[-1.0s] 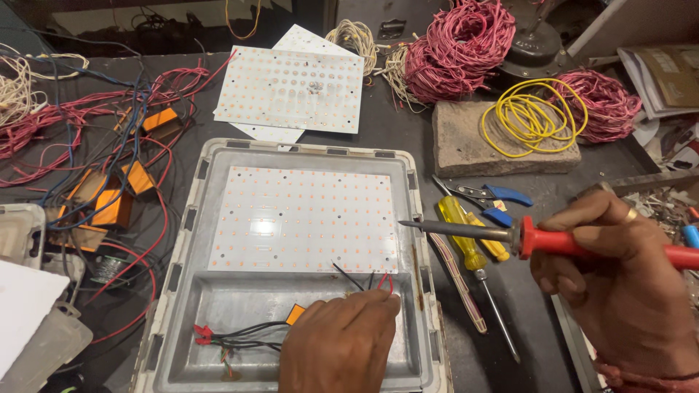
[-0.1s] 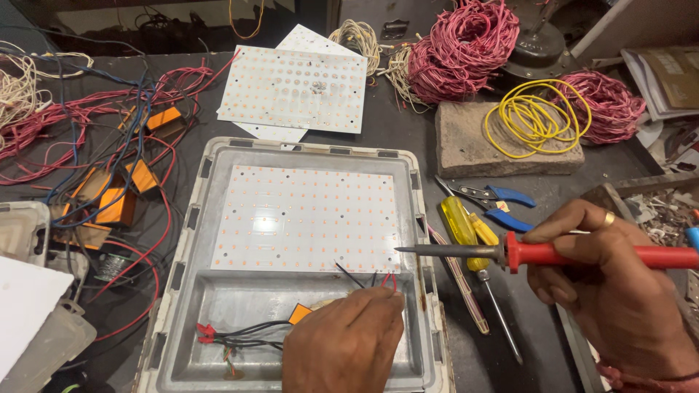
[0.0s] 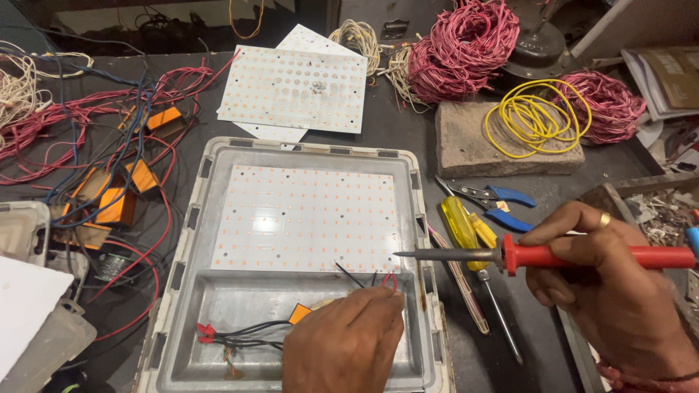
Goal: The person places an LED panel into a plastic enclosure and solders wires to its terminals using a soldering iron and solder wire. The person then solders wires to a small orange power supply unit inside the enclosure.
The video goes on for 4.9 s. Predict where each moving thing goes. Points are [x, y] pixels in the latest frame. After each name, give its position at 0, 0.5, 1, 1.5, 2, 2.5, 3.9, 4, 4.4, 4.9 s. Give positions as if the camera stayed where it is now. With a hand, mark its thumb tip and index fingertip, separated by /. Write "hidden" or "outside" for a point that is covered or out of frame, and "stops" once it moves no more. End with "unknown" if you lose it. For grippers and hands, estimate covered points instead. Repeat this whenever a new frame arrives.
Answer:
red-handled soldering iron: [526, 255] [519, 265] [519, 265] [517, 265] [517, 267] [516, 267] [549, 238] [549, 237] [550, 236] [545, 237]
red lead wire: [393, 284] [394, 284] [394, 284] [393, 285] [393, 285] [393, 286] [393, 284] [393, 284] [393, 319] [393, 319]
black lead wire: [354, 279] [354, 279] [354, 279] [354, 279] [354, 279] [354, 279] [354, 279] [354, 279] [354, 279] [375, 307]
left hand: [395, 313]/[394, 302] [395, 312]/[393, 301] [394, 311]/[392, 302] [394, 312]/[391, 304] [394, 312]/[391, 304] [393, 311]/[390, 304] [395, 309]/[390, 303] [395, 308]/[390, 302] [369, 274]/[353, 282] [360, 277]/[338, 287]
right hand: [568, 243]/[545, 247] [556, 255]/[532, 255] [556, 254]/[533, 253] [552, 257]/[531, 255] [553, 257]/[531, 255] [551, 258]/[530, 256] [600, 234]/[575, 233] [599, 234]/[575, 234] [601, 230]/[575, 231] [598, 231]/[568, 227]

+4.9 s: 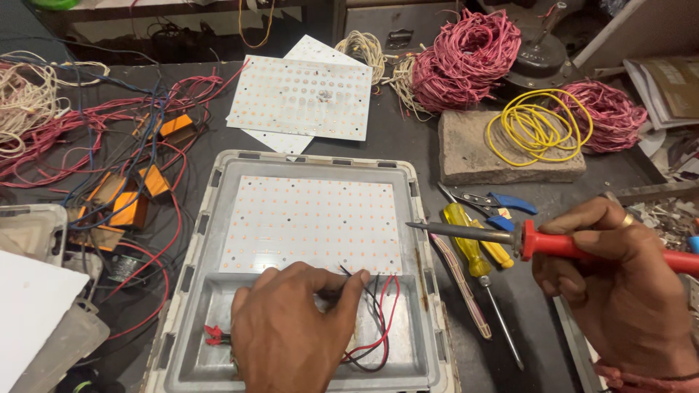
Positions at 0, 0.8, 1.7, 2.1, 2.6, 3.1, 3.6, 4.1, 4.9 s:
red-handled soldering iron: [543, 242] [545, 241] [528, 251] [512, 269] [503, 270] [499, 272] [498, 273] [497, 274] [665, 206]
black lead wire: [377, 308] [378, 308] [378, 340] stops
left hand: [362, 278]/[341, 288] [377, 276]/[357, 273] [381, 305]/[368, 301] [381, 304]/[368, 297] [380, 304]/[369, 301] stops
right hand: [595, 237]/[565, 233] [595, 238]/[564, 234] [575, 245]/[544, 243] [552, 259]/[529, 258] [539, 261]/[518, 257] [533, 262]/[516, 261] [527, 262]/[516, 262] [524, 265]/[513, 262] outside/[684, 224]

